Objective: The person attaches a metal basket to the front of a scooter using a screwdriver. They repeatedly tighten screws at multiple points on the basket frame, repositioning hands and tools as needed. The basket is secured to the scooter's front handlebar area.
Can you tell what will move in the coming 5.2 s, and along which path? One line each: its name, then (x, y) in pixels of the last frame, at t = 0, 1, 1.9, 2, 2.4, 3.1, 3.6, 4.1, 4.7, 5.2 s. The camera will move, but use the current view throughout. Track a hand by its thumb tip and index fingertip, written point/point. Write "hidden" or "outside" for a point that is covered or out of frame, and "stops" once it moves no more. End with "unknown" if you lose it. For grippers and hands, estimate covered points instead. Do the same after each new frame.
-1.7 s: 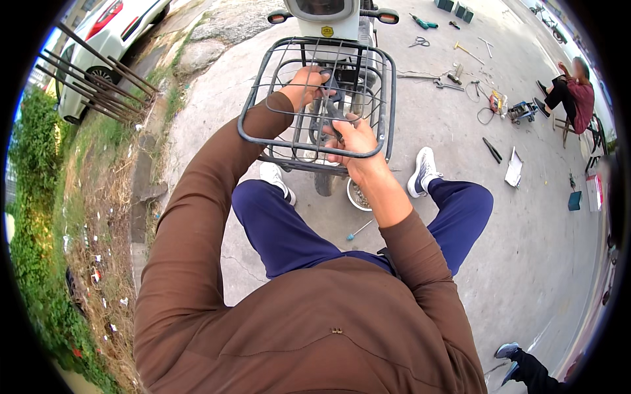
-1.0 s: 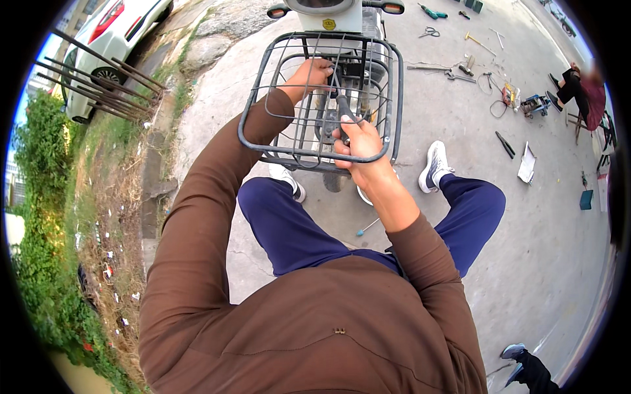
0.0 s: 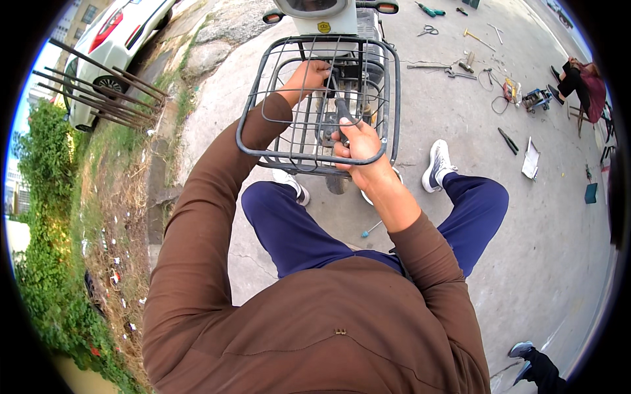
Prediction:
left hand: (330, 72)/(331, 70) (337, 76)/(345, 66) (332, 76)/(338, 65) (331, 76)/(337, 66) (331, 76)/(335, 66) (332, 72)/(336, 67) (338, 76)/(341, 66) (340, 76)/(340, 69) stops
right hand: (344, 118)/(340, 130) (346, 122)/(339, 125) (347, 123)/(341, 124) (347, 122)/(342, 124) (349, 121)/(344, 123) (354, 125)/(349, 125) (354, 126)/(350, 125) (356, 125)/(351, 124) (355, 125)/(349, 123) (350, 121)/(344, 122)

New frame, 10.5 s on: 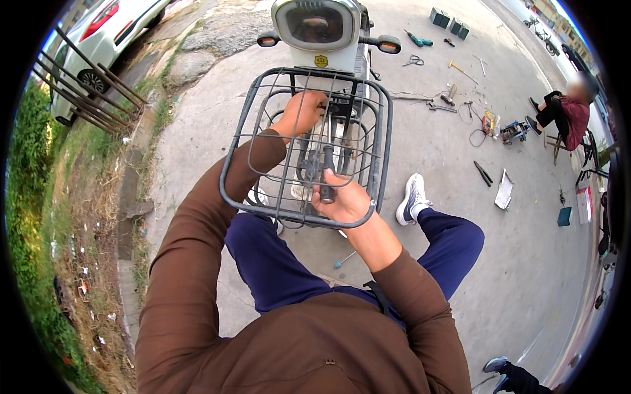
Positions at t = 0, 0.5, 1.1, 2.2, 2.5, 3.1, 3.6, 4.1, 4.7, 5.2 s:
dark gray wire basket with lid: (311, 146) (314, 145) (313, 145) (310, 147) (309, 147) (312, 146) (312, 145) (313, 144) (315, 142) (324, 141)
black-handled screwdriver: (328, 156) (332, 155) (334, 155) (332, 156) (328, 156) (332, 155) (328, 159) (329, 169) (331, 167) (337, 179)
right hand: (327, 169)/(323, 174) (336, 166)/(332, 172) (338, 167)/(331, 174) (337, 167)/(329, 175) (334, 166)/(325, 173) (339, 167)/(329, 174) (337, 167)/(328, 174) (327, 164)/(321, 169) (327, 158)/(324, 159) (330, 170)/(334, 180)

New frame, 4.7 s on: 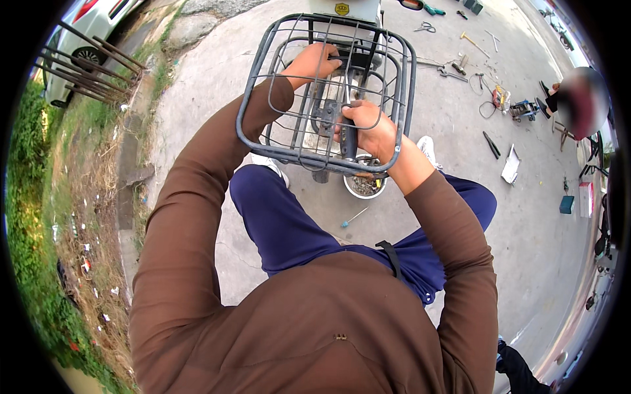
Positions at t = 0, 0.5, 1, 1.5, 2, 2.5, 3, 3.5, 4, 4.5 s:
dark gray wire basket with lid: (329, 94) (339, 93) (343, 92) (340, 92) (335, 90) (334, 93) stops
black-handled screwdriver: (349, 116) (352, 132) (361, 136) (356, 131) stops
left hand: (340, 63)/(332, 59) (345, 70)/(338, 64) (346, 68)/(340, 63) (342, 70)/(337, 65) (335, 69)/(339, 64) (341, 61)/(343, 57) (335, 58)/(337, 56) (337, 63)/(339, 57) (286, 63)/(282, 33) (276, 55)/(275, 54)
right hand: (344, 108)/(340, 110) (345, 122)/(349, 133) (354, 125)/(358, 127) (355, 73)/(353, 76) (347, 67)/(345, 69) (355, 66)/(349, 67) (350, 60)/(346, 61) (352, 65)/(352, 65) (352, 66)/(353, 64) (353, 62)/(356, 62)

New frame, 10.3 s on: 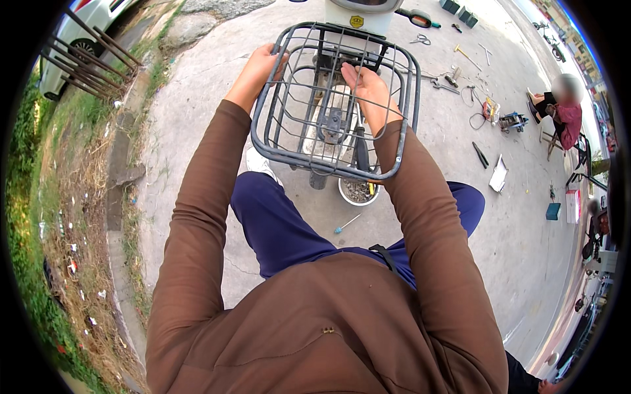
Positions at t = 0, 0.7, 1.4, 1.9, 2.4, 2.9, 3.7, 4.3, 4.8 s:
dark gray wire basket with lid: (337, 100) (338, 99) (336, 103) (335, 106) (334, 106) (335, 107) (338, 107) (338, 107) (312, 93)
left hand: (288, 56)/(286, 58) (305, 38)/(299, 52) (351, 63)/(349, 63) (349, 70)/(348, 68) (345, 68)/(347, 65) (343, 71)/(349, 64) (349, 70)/(349, 68) (346, 66)/(345, 63) (333, 57)/(330, 53)
right hand: (360, 68)/(355, 67) (359, 69)/(353, 69) (356, 72)/(354, 71) (353, 72)/(355, 76) (351, 72)/(354, 75) (355, 72)/(357, 75) (358, 73)/(353, 76) (355, 70)/(349, 72) (337, 61)/(332, 65)

